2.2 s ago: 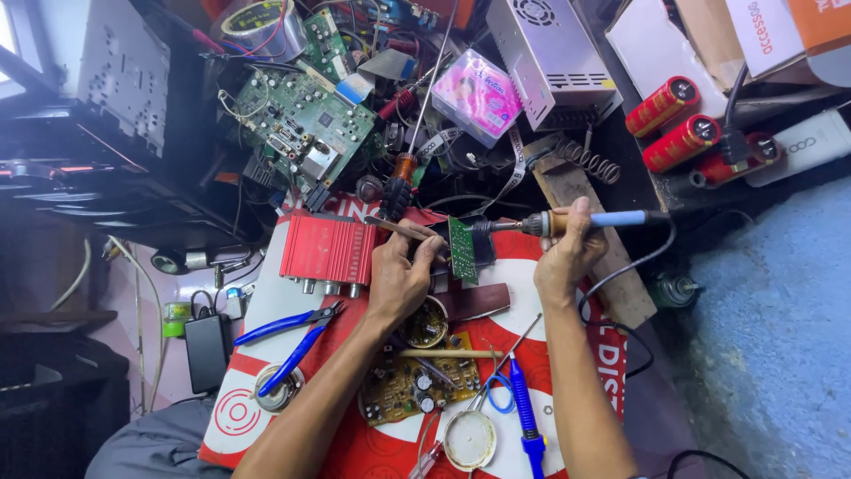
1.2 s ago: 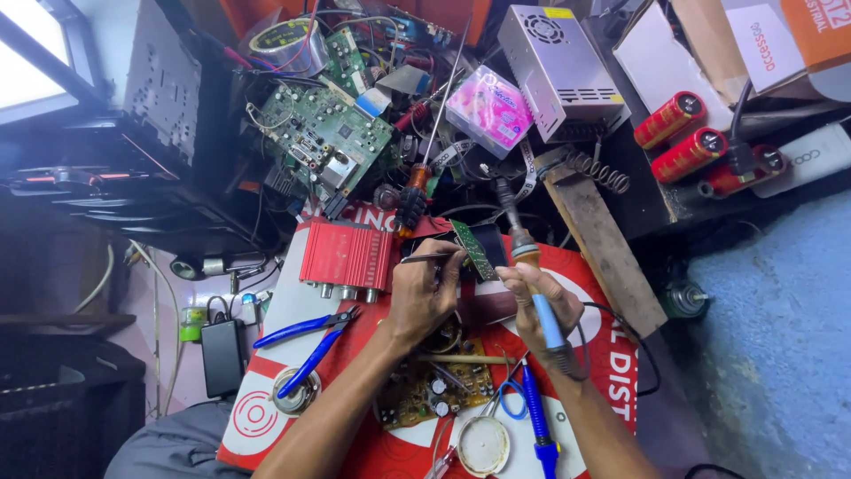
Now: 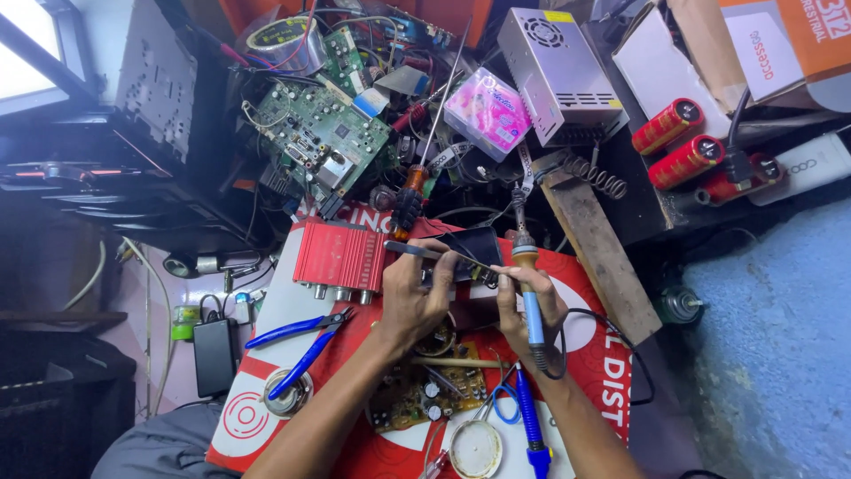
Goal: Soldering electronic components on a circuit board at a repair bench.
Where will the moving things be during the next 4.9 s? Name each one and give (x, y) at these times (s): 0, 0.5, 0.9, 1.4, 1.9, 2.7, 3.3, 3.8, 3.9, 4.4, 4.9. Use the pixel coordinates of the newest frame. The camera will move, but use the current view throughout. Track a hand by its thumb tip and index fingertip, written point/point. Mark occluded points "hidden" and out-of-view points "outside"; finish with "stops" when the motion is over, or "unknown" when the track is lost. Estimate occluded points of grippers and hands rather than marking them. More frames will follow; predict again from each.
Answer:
dark metal tweezers: (416, 250) (397, 248) (402, 241) (405, 238) (402, 239) (402, 238) (399, 238) (404, 238) (404, 237) (430, 266) (442, 299)
left hand: (449, 253)/(450, 253) (442, 252)/(442, 251) (450, 247)/(445, 245) (447, 243)/(446, 246) (444, 243)/(446, 245) (447, 243)/(448, 243) (442, 241)/(442, 240) (450, 246)/(450, 246) (449, 245)/(449, 245) (468, 265)/(468, 265) (464, 276)/(480, 277)
right hand: (500, 274)/(509, 270) (514, 273)/(519, 273) (512, 277)/(515, 276) (512, 280)/(515, 277) (510, 279)/(511, 276) (497, 282)/(503, 278) (499, 279)/(505, 275) (497, 281)/(505, 277) (496, 281)/(504, 276) (494, 277)/(507, 274) (470, 291)/(491, 278)

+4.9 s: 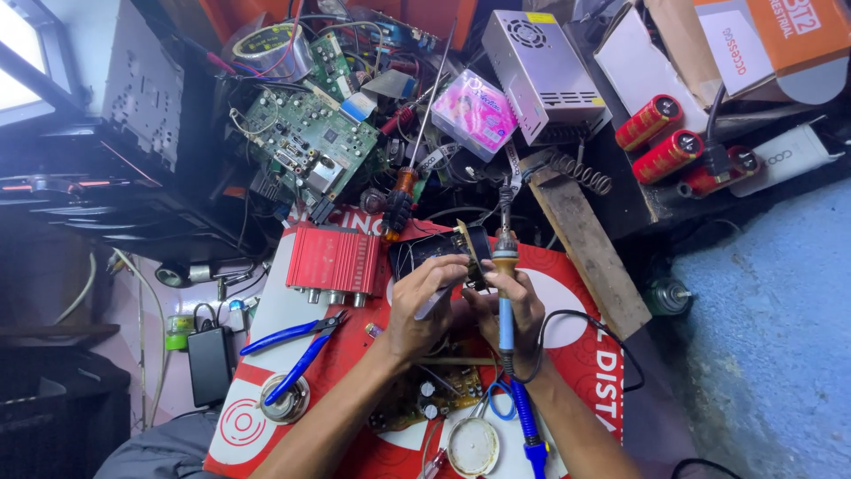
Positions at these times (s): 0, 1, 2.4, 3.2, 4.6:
soldering iron with blue and tan handle: (505, 274) (528, 273) (537, 265) (532, 260) (516, 263)
small green circuit board: (471, 254) (475, 259) (500, 264) (498, 260) (479, 264)
dark metal tweezers: (435, 298) (428, 310) (457, 358) (442, 346) (454, 255)
left hand: (456, 274)/(472, 275) (458, 279)/(476, 281) (478, 313)/(489, 299) (484, 307)/(483, 297) (467, 281)/(472, 275)
right hand: (463, 289)/(483, 276) (506, 285)/(518, 274) (469, 300)/(530, 273) (469, 301)/(528, 267) (465, 297)/(505, 271)

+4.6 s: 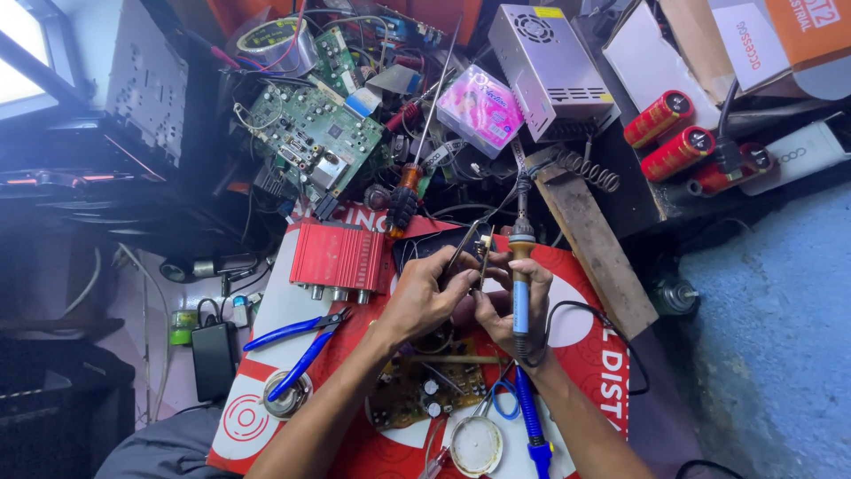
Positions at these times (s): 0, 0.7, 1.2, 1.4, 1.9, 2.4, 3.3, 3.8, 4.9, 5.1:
dark metal tweezers: (459, 250) (450, 261) (452, 261) (451, 265) (449, 261) (449, 259) (447, 261) (448, 262) (424, 241) (426, 255)
left hand: (472, 277)/(477, 271) (471, 274)/(472, 272) (477, 271)/(478, 271) (479, 275)/(480, 275) (474, 274)/(476, 272) (473, 275)/(474, 271) (471, 281)/(469, 279) (473, 276)/(476, 273) (443, 244)/(443, 231) (444, 255)/(449, 249)

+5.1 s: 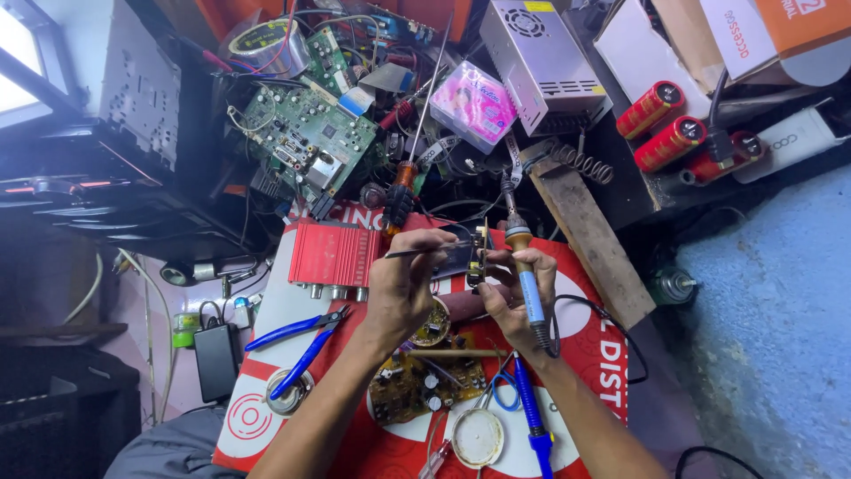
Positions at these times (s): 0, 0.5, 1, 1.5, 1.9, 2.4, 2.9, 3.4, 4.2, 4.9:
soldering iron with blue and tan handle: (521, 251) (524, 252) (523, 252) (521, 251) (518, 253) (498, 259) (524, 283) (558, 271) (545, 269) (546, 267)
small green circuit board: (481, 253) (484, 251) (484, 251) (484, 250) (479, 248) (468, 254) (464, 257) (460, 256) stops
dark metal tweezers: (422, 250) (453, 292) (457, 296) (464, 303) (474, 298) (436, 249) (432, 242) (416, 229) stops
left hand: (439, 250)/(444, 244) (467, 291)/(483, 267) (477, 299)/(480, 277) (469, 298)/(485, 284) (475, 283)/(481, 275) (451, 255)/(450, 253) (451, 252)/(446, 248) (439, 242)/(437, 240) stops
right hand: (477, 285)/(514, 255) (478, 284)/(515, 255) (475, 284)/(513, 254) (476, 283)/(514, 253) (472, 281)/(507, 258) (463, 284)/(487, 266) (519, 286)/(522, 270) (578, 264)/(550, 256) (563, 262)/(537, 256) (563, 260)/(537, 256)

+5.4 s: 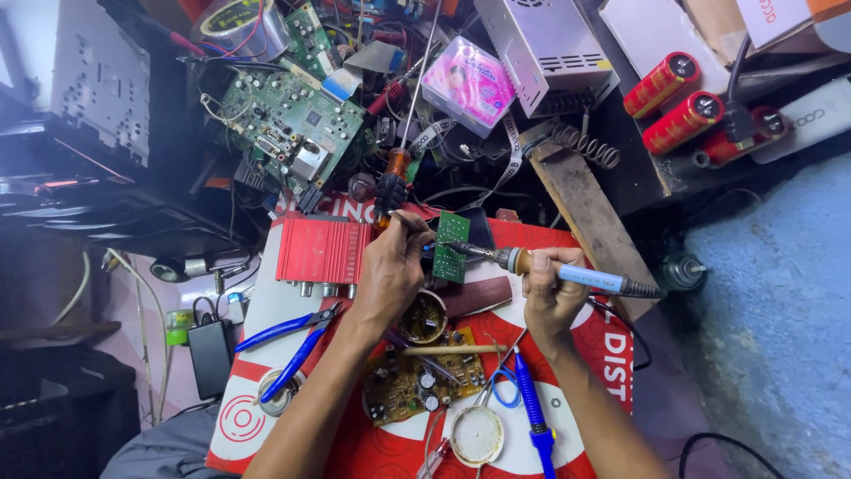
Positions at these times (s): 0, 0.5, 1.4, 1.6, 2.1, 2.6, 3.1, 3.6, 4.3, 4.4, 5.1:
soldering iron with blue and tan handle: (537, 266) (528, 287) (500, 272) (490, 265) (480, 227) (518, 236) (514, 240) (517, 236) (515, 237) (514, 239) (506, 239)
small green circuit board: (451, 247) (451, 247) (452, 249) (449, 249) (460, 253) (469, 249) (474, 242) (468, 249) (472, 253) (470, 253) (463, 256)
dark metal tweezers: (403, 221) (402, 220) (409, 227) (404, 224) (405, 225) (406, 267) (451, 312) (386, 258) (435, 235) stops
left hand: (431, 231)/(428, 230) (433, 231)/(429, 231) (431, 232)/(428, 232) (428, 229)/(423, 228) (434, 231)/(430, 230) (445, 260)/(438, 256) (468, 282)/(470, 272) (423, 246)/(418, 240) (458, 249)/(463, 247) (457, 249)/(459, 250) (453, 256)/(453, 259)
right hand: (541, 253)/(534, 255) (535, 279)/(527, 272) (484, 286)/(485, 269) (469, 279)/(462, 268) (444, 282)/(468, 237) (453, 272)/(504, 246) (445, 280)/(501, 249) (446, 278)/(504, 244) (445, 281)/(504, 249) (441, 286)/(503, 249) (440, 284)/(492, 250)

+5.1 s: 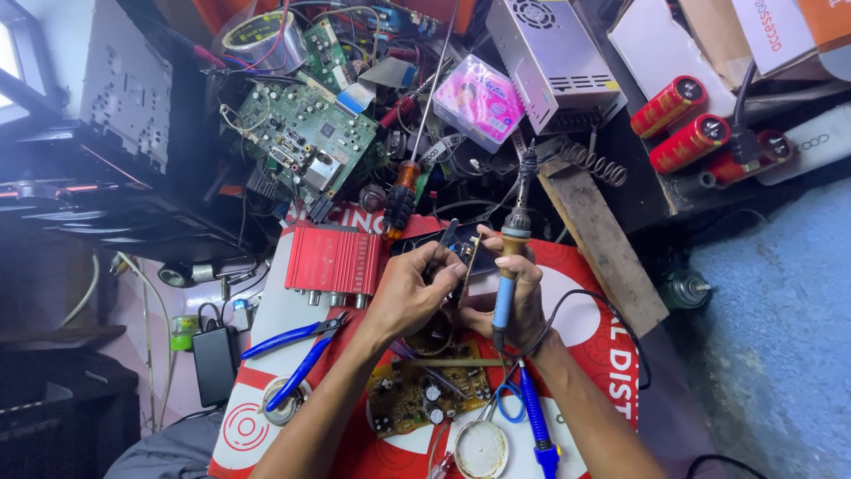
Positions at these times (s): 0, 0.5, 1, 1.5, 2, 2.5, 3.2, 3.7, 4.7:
soldering iron with blue and tan handle: (512, 253) (512, 249) (522, 251) (520, 251) (515, 264) (520, 264) (582, 272) (572, 268) (555, 288)
small green circuit board: (469, 269) (472, 267) (477, 269) (470, 262) (466, 261) (469, 265) (456, 256) (459, 258) (454, 250)
dark metal tweezers: (443, 245) (443, 245) (452, 246) (445, 241) (444, 238) (447, 239) (428, 226) (432, 229) (420, 221)
left hand: (460, 268)/(460, 272) (459, 267)/(461, 271) (467, 271)/(463, 274) (455, 265)/(454, 269) (456, 263)/(455, 265) (457, 264)/(458, 269) (445, 252)/(444, 254) (448, 254)/(448, 258) (438, 249)/(440, 248)
right hand: (445, 296)/(499, 263) (447, 304)/(499, 260) (453, 309)/(511, 262) (465, 311)/(508, 262) (457, 296)/(501, 271) (477, 296)/(505, 273) (607, 264)/(574, 258) (599, 255)/(561, 258) (564, 280)/(554, 276)

